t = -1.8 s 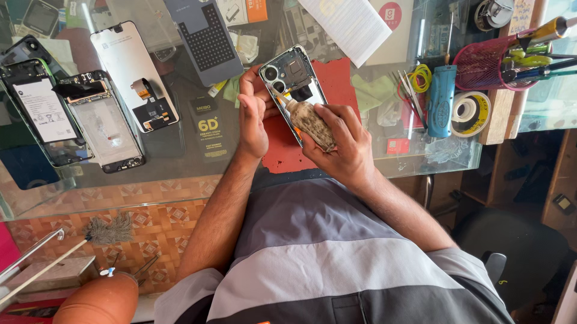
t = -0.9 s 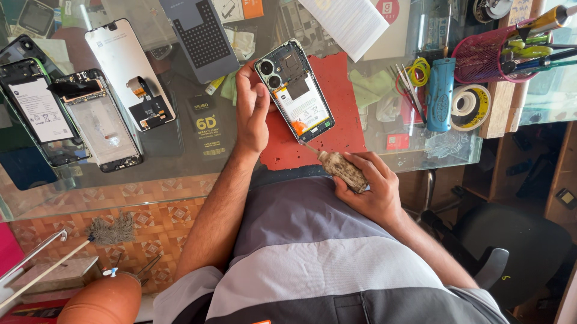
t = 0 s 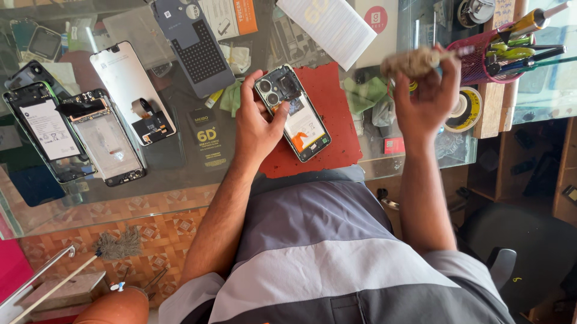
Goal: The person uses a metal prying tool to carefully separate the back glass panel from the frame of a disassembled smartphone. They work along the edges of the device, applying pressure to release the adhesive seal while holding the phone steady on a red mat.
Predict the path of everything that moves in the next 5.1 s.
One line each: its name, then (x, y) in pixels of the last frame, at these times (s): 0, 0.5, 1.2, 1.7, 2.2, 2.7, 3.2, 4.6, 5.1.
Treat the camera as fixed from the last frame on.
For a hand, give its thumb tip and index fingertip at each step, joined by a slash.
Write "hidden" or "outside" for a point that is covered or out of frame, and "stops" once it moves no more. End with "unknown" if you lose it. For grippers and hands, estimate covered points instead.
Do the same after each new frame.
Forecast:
grimy squeeze bottle with nozzle: (414, 63) (394, 33) stops
metal tweezers-like prying tool: (398, 92) (401, 91) (384, 126) (348, 147) (354, 158) (347, 167) (341, 166) (335, 154) (334, 153)
left hand: (285, 105)/(261, 72) (291, 108)/(265, 74) (320, 134)/(279, 71) (313, 117)/(265, 64) (312, 122)/(267, 77) (318, 148)/(313, 124) (317, 142)/(313, 126) stops
right hand: (401, 76)/(437, 53) (405, 84)/(417, 77) (380, 126)/(381, 107) (338, 139)/(344, 121) (341, 142)/(343, 137) (332, 149)/(334, 146) (330, 147)/(330, 140) (321, 137)/(322, 132) (319, 129)/(320, 125)

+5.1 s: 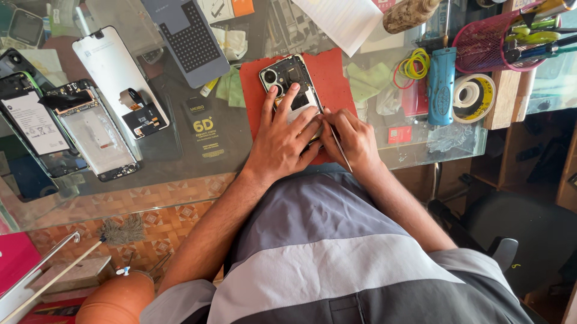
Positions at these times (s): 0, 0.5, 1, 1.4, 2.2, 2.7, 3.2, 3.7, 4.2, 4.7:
metal tweezers-like prying tool: (340, 147) (343, 140) (388, 77) (385, 81) stops
right hand: (325, 122)/(326, 117) (328, 118)/(328, 110) (397, 93)/(395, 59) (523, 58)/(549, 54) (340, 144)/(331, 118) (322, 147)/(328, 112) (323, 144)/(327, 111) (322, 139)/(326, 105) (320, 138)/(323, 103) (316, 133)/(320, 98)

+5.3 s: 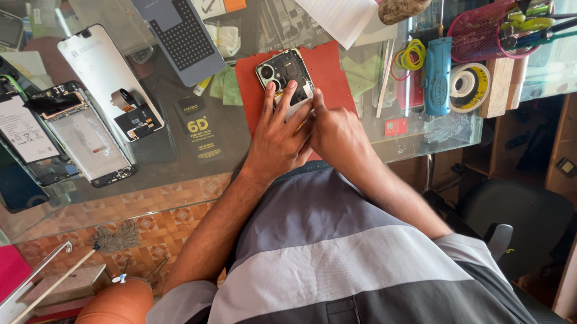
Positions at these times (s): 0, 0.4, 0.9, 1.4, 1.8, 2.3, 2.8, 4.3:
right hand: (318, 124)/(319, 91) (318, 123)/(318, 87) (316, 119)/(317, 83) (315, 115)/(315, 80) (317, 111)/(316, 75) (316, 110)/(316, 75) (315, 110)/(314, 72) (307, 92)/(307, 55)

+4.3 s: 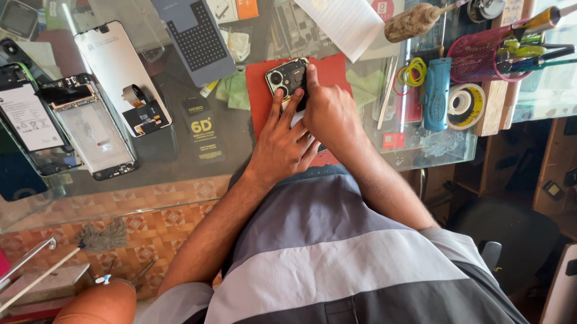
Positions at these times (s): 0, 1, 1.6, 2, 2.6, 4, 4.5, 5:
left hand: (316, 141)/(316, 124) (308, 105)/(293, 60) (305, 103)/(293, 59) (303, 106)/(293, 60) (304, 103)/(291, 58) (306, 53)/(300, 49) (270, 62)/(277, 48) (305, 102)/(300, 71)
right hand: (314, 101)/(315, 65) (311, 104)/(319, 73) (311, 103)/(314, 67) (323, 100)/(314, 65) (323, 88)/(306, 58) (335, 112)/(322, 82) (325, 109)/(318, 76) (314, 103)/(313, 67)

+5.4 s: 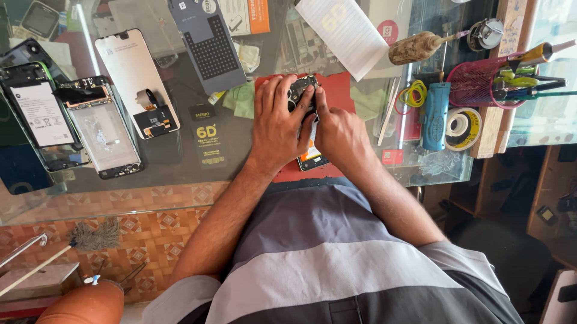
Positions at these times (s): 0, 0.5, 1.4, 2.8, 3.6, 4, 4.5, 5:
opened smartphone with exposed battery: (304, 121) (303, 122) (301, 123) (298, 133) (292, 132) (293, 134) (288, 129) (288, 131)
left hand: (312, 116)/(310, 86) (312, 115)/(310, 84) (309, 118)/(306, 87) (315, 151)/(331, 117) (316, 141)/(328, 121) (316, 139)/(327, 120) (315, 138)/(325, 124) (308, 141)/(326, 127)
right hand: (324, 120)/(323, 86) (316, 118)/(319, 85) (319, 119)/(318, 87) (350, 155)/(340, 122) (337, 155)/(335, 119) (336, 153)/(335, 118) (348, 141)/(328, 111) (350, 159)/(337, 129)

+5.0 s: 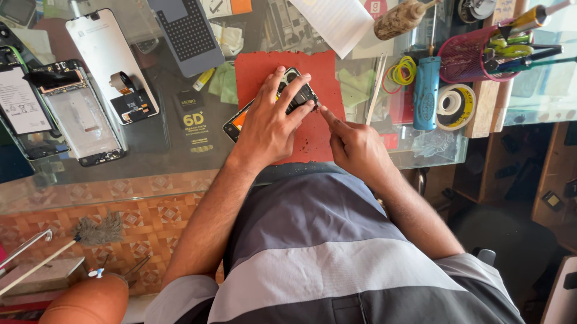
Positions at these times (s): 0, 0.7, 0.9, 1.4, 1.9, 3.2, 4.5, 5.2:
right hand: (337, 136)/(321, 106) (331, 132)/(317, 100) (330, 130)/(315, 99) (323, 127)/(313, 94) (318, 117)/(306, 85) (315, 108)/(300, 75) (320, 111)/(305, 80) (328, 131)/(315, 97)

